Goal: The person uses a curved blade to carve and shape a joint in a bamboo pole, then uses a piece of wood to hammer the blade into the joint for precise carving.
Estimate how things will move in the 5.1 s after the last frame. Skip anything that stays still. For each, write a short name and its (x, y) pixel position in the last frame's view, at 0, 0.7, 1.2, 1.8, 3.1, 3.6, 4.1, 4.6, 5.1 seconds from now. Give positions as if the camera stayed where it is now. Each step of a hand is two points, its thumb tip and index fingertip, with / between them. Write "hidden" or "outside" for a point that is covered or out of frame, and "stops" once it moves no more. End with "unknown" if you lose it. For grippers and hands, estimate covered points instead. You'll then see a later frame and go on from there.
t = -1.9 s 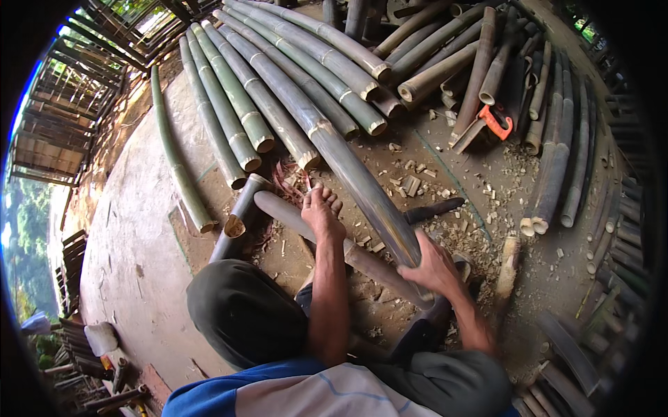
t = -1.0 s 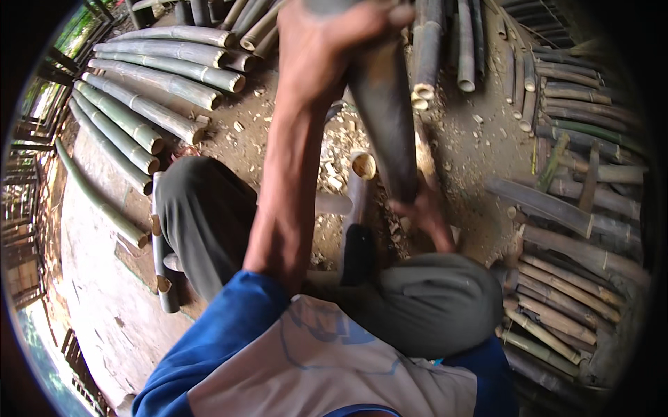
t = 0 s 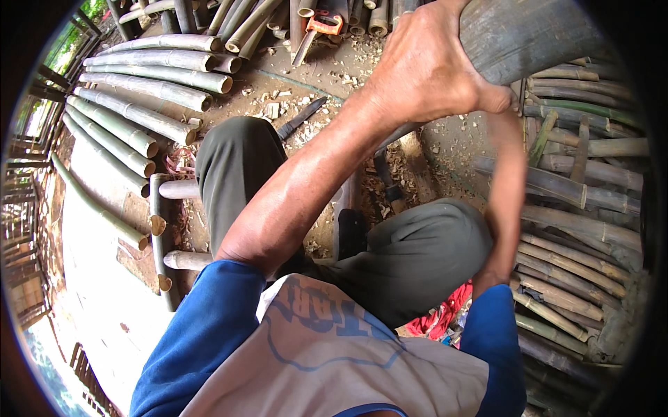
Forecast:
long dark bamboo pole: (517, 40) (525, 140) (528, 120) (578, 66) (498, 97) (480, 113) (423, 19) (282, 76) (203, 119)
left hand: (513, 95)/(488, 23) (517, 109)/(505, 75) (494, 122)/(507, 80) (500, 111)/(492, 68) (478, 145)/(468, 92) (455, 159)/(461, 115) (439, 70)/(403, 29) (308, 73)/(314, 76) (237, 115)/(245, 122)
right hand: (442, 87)/(440, 67) (595, 90)/(593, 72) (597, 81)/(592, 61) unknown

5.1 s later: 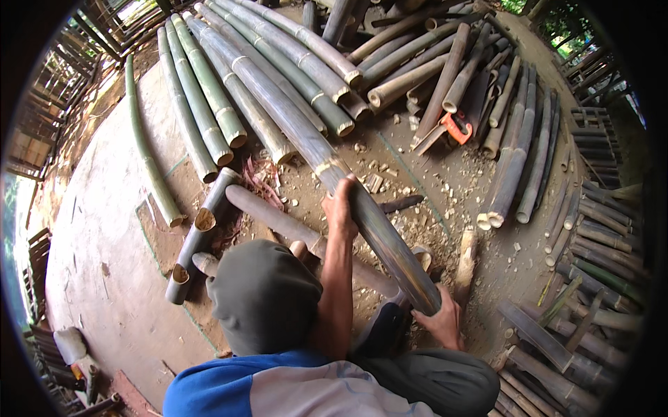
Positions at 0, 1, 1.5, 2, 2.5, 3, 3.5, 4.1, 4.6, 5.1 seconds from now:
long dark bamboo pole: (329, 169) (277, 126) (398, 163) stops
curved blade with wrapped wooden handle: (435, 300) (435, 301) hidden hidden hidden hidden hidden (419, 324) (440, 312) (444, 312)
left hand: (352, 177)/(349, 182) (308, 147)/(269, 132) (446, 320)/(478, 304) (452, 293)/(471, 284) (448, 253)/(453, 215) (454, 270)/(478, 241) (449, 284)/(468, 248) (420, 317)/(454, 303) (437, 311)/(468, 278) (440, 307)/(460, 283)
right hand: (415, 314)/(435, 285) (429, 307)/(434, 301) (433, 306)/(432, 301) (450, 286)/(454, 290) (447, 243)/(446, 239) (458, 262)/(467, 260) (454, 278)/(452, 270) (408, 326)/(416, 300) (429, 307)/(430, 291) (431, 303)/(432, 293)

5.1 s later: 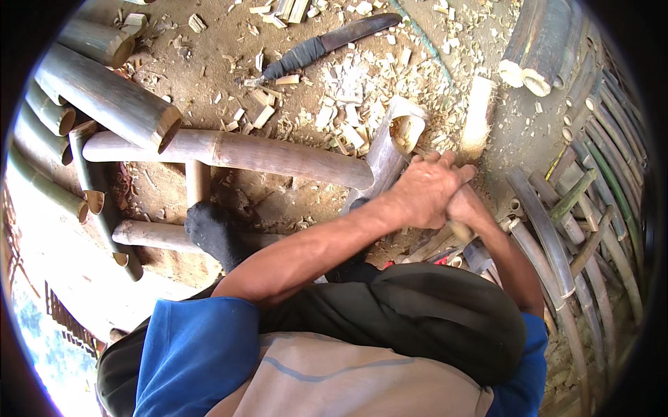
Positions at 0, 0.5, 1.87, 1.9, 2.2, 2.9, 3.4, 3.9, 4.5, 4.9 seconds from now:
curved blade with wrapped wooden handle: (440, 203) (423, 201) (378, 196) (377, 198) (397, 204) (355, 206) (407, 136) (421, 137) (418, 142) (432, 150)
left hand: (435, 205)/(467, 167) (416, 209)/(448, 191) (357, 221)/(349, 205) (358, 225)/(349, 208) (400, 234)/(377, 219) (361, 237)/(340, 217) (392, 147)/(401, 114) (425, 150)/(433, 132) (421, 153)/(425, 136) (455, 144)/(455, 142)
right hand: (421, 188)/(421, 166) (392, 203)/(399, 171) (400, 160)/(383, 168) (401, 160)/(384, 169) (405, 152)/(393, 159) (376, 166)/(364, 174) (422, 128)/(413, 121) (419, 124)/(416, 122) (421, 128)/(415, 126) (420, 132)/(418, 127)

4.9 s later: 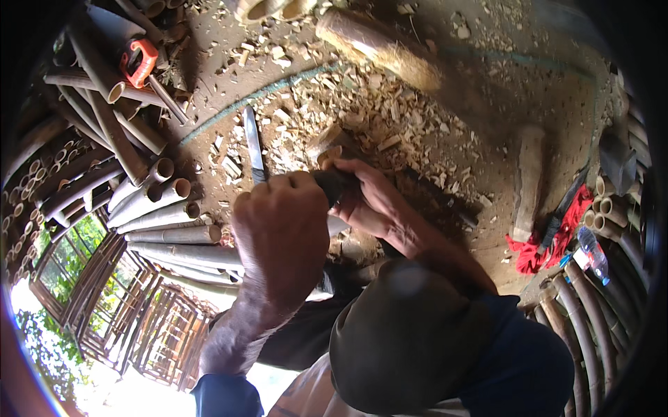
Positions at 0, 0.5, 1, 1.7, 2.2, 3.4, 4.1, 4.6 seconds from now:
curved blade with wrapped wooden handle: (328, 186) (328, 184) (351, 178) (320, 221) (404, 228) (296, 199) (398, 177) (342, 104)
left hand: (296, 196)/(294, 196) (293, 208)/(282, 203) (337, 203)/(332, 198) (298, 247)/(300, 246) (426, 252)/(405, 238) (278, 221)/(277, 214) (422, 233)/(434, 207) (341, 137)/(268, 111)
right hand: (336, 160)/(323, 166) (334, 159)/(322, 168) (353, 157)/(341, 167) (339, 187)/(328, 202) (378, 187)/(389, 204) (317, 161)/(310, 174) (408, 188)/(405, 172) (354, 105)/(348, 105)

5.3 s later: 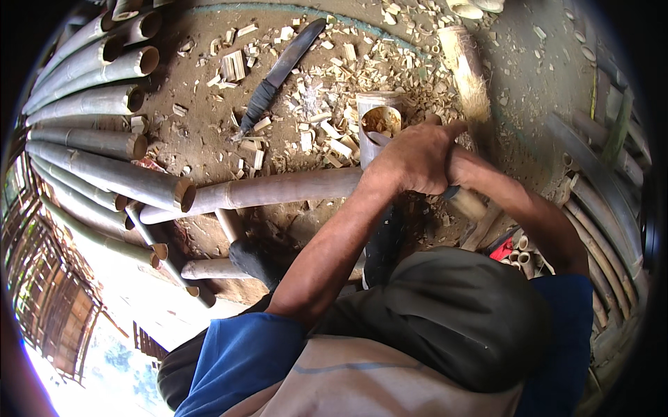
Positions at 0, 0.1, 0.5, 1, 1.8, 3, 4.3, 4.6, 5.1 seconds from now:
curved blade with wrapped wooden handle: (433, 179) (429, 178) (432, 176) (429, 176) (441, 177) (331, 186) (399, 212) (436, 150) (431, 119)
left hand: (432, 181)/(457, 129) (426, 183)/(456, 139) (433, 177)/(454, 131) (432, 188)/(462, 129) (441, 189)/(455, 132) (323, 215)/(316, 204) (381, 268)/(375, 252) (453, 168)/(447, 133) (376, 88)/(343, 78)
right hand: (412, 172)/(408, 141) (410, 173)/(406, 143) (412, 168)/(403, 144) (410, 164)/(407, 147) (421, 178)/(418, 145) (360, 151)/(347, 169) (393, 189)/(380, 190) (435, 155)/(436, 132) (437, 121)/(423, 108)

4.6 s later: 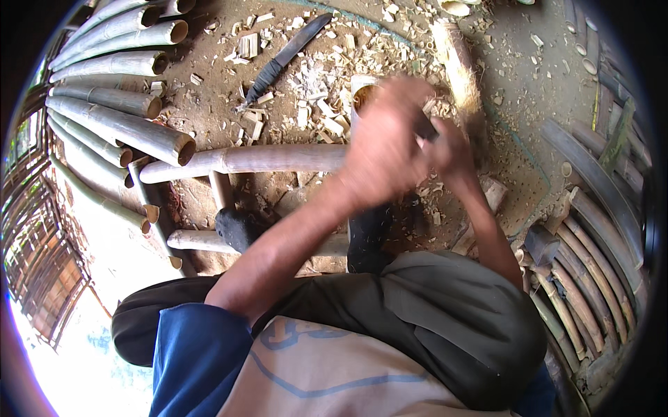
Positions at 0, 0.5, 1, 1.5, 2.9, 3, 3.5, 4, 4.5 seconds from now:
curved blade with wrapped wooden handle: (423, 127) (423, 108) (427, 99) (420, 84) (425, 165) (425, 165) (417, 167) (409, 159) (408, 157)
left hand: (434, 132)/(428, 100) (373, 73)/(345, 67) (358, 79)/(335, 67) (356, 83)/(338, 74) (383, 136)/(348, 137) (382, 135)/(348, 140) (382, 125)/(349, 136) (378, 116)/(348, 136) (380, 122)/(346, 124)
right hand: (425, 141)/(428, 119) (429, 110)/(416, 97) (423, 96)/(411, 90) (428, 86)/(404, 75) (407, 141)/(395, 146) (406, 138)/(395, 142) (402, 139)/(393, 143) (396, 130)/(391, 134) (400, 131)/(394, 128)

